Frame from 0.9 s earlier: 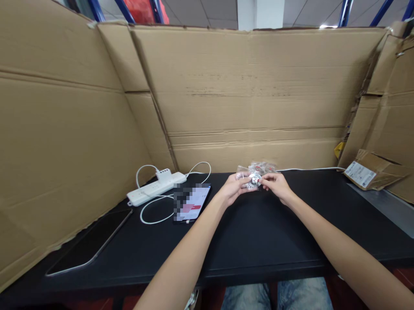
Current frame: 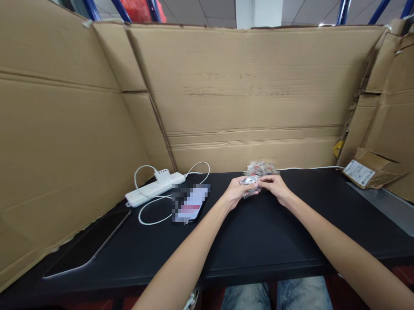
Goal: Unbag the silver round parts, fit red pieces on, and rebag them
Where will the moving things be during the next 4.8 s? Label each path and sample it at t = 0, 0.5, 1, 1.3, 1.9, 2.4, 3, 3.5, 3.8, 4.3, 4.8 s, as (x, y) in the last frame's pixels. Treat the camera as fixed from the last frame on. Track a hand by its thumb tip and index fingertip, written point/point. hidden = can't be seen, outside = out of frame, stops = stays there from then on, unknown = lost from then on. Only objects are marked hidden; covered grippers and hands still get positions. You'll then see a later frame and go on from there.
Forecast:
silver round part with red piece: (250, 183) (254, 180) (257, 175) (257, 183) (258, 187) (258, 188) (257, 189) (258, 189) (257, 191) (258, 196) (258, 195)
small clear plastic bag: (250, 187) (253, 180) (256, 173) (256, 182) (257, 185) (258, 186) (257, 187) (258, 188) (257, 189) (257, 194) (257, 193)
left hand: (260, 185)/(257, 181) (258, 178)/(255, 175) (254, 175)/(250, 173) (256, 177)/(252, 177) (254, 177)/(254, 177) (249, 172)/(250, 173) (256, 180)/(254, 179) (257, 182)/(255, 184) (253, 184)/(253, 185) (255, 186)/(257, 187) (256, 186)/(258, 188)
right hand: (256, 183)/(256, 183) (261, 173)/(258, 174) (256, 178)/(257, 179) (261, 174)/(263, 177) (262, 175)/(261, 173) (266, 176)/(259, 174) (256, 180)/(257, 179) (256, 182)/(256, 181) (258, 182)/(259, 183) (255, 186)/(257, 187) (257, 186)/(257, 188)

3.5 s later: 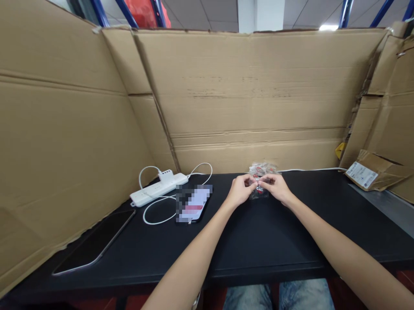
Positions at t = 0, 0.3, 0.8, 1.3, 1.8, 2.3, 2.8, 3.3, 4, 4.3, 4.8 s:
silver round part with red piece: (260, 190) (259, 190) (259, 195) (259, 194) (260, 197) (258, 192) (262, 190) (261, 186) (259, 180) (267, 177) (299, 173)
small clear plastic bag: (260, 189) (259, 189) (259, 193) (259, 192) (259, 194) (258, 190) (262, 189) (260, 186) (259, 180) (265, 175) (298, 170)
left hand: (258, 183)/(257, 185) (255, 185)/(255, 186) (256, 187)/(259, 188) (257, 187)/(259, 189) (255, 186)/(255, 188) (253, 182)/(254, 184) (257, 184)/(257, 187) (258, 183)/(258, 183) (254, 175)/(252, 176) (252, 171)/(253, 172) (253, 175)/(256, 180)
right hand: (258, 182)/(258, 182) (260, 182)/(260, 183) (257, 187)/(259, 188) (258, 187)/(258, 189) (262, 186)/(263, 187) (264, 184)/(265, 183) (263, 184)/(264, 185) (265, 184)/(266, 185) (264, 182)/(263, 179) (268, 176)/(269, 176) (298, 173)/(300, 172)

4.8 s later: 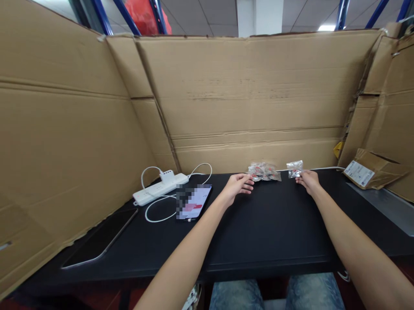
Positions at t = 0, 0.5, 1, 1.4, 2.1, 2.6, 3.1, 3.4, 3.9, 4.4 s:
small clear plastic bag: hidden hidden hidden (274, 177) (247, 185) (251, 182) (249, 185) stops
left hand: (251, 175)/(254, 179) (254, 179)/(256, 183) (256, 180)/(256, 184) (258, 182)/(257, 186) (251, 177)/(251, 180) stops

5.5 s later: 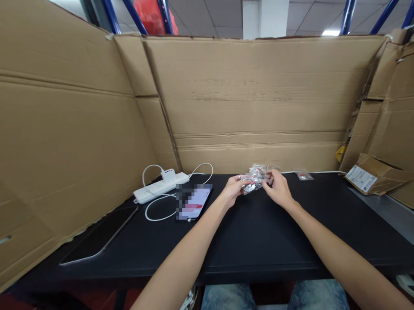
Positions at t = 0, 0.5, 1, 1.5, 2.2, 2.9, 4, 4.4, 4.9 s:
small clear plastic bag: (252, 182) (256, 183) (255, 181) (250, 180) (254, 178) (252, 180) (241, 185) (239, 187) (235, 184)
silver round disc: (250, 184) (253, 186) (250, 183) (249, 182) (255, 181) (255, 184) (265, 185) stops
left hand: (254, 181)/(253, 178) (256, 184)/(256, 179) (254, 179)/(250, 176) (251, 174)/(250, 172) (253, 175)/(252, 169) (254, 179)/(251, 176) (236, 183)/(232, 185) (232, 184)/(226, 183) (240, 188)/(234, 186)

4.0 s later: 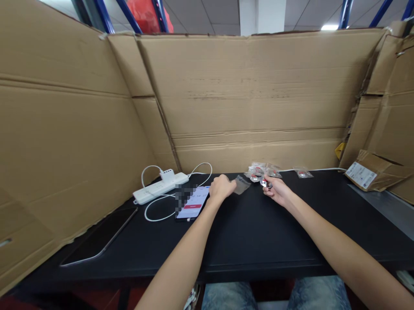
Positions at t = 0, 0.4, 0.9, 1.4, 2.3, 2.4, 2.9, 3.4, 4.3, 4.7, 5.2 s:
small clear plastic bag: (240, 184) (238, 186) (234, 183) (224, 185) stops
silver round disc: (265, 183) (264, 183) (264, 183) (258, 183) (245, 181) (245, 181) (248, 183) (254, 189) (251, 190) stops
left hand: (235, 182)/(231, 185) (231, 183)/(225, 182) (239, 187)/(234, 186) (262, 186)/(261, 181) (255, 186)/(249, 179) (255, 186)/(247, 178) (257, 189)/(254, 179) (254, 192)/(254, 191) (248, 189)/(251, 191) (249, 190)/(251, 191) (244, 194)/(248, 195)
right hand: (263, 175)/(267, 179) (263, 175)/(266, 179) (261, 175)/(266, 180) (257, 177)/(260, 181) (265, 181)/(265, 183) (267, 184)/(264, 186) (269, 184)/(266, 182) (271, 190)/(268, 191) (274, 190)/(270, 187) (269, 188)/(267, 192) (267, 190)/(268, 194)

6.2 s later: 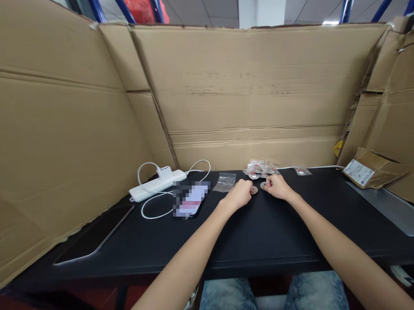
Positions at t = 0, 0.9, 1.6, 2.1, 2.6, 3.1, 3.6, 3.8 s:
small red piece: hidden (273, 176) (257, 180) (257, 177) (258, 177) (259, 179) stops
left hand: (246, 192)/(252, 193) (251, 181)/(253, 181) (257, 177)/(254, 177) (256, 176)/(253, 176) (252, 176)/(251, 178) (251, 187)/(251, 186) (257, 181)/(256, 182) (258, 181)/(257, 182)
right hand: (265, 187)/(270, 189) (272, 179)/(271, 181) (254, 182)/(253, 177) (256, 178)/(255, 178) (257, 177)/(256, 179) (258, 180)/(257, 182) (261, 182)/(259, 184) (261, 182)/(259, 184)

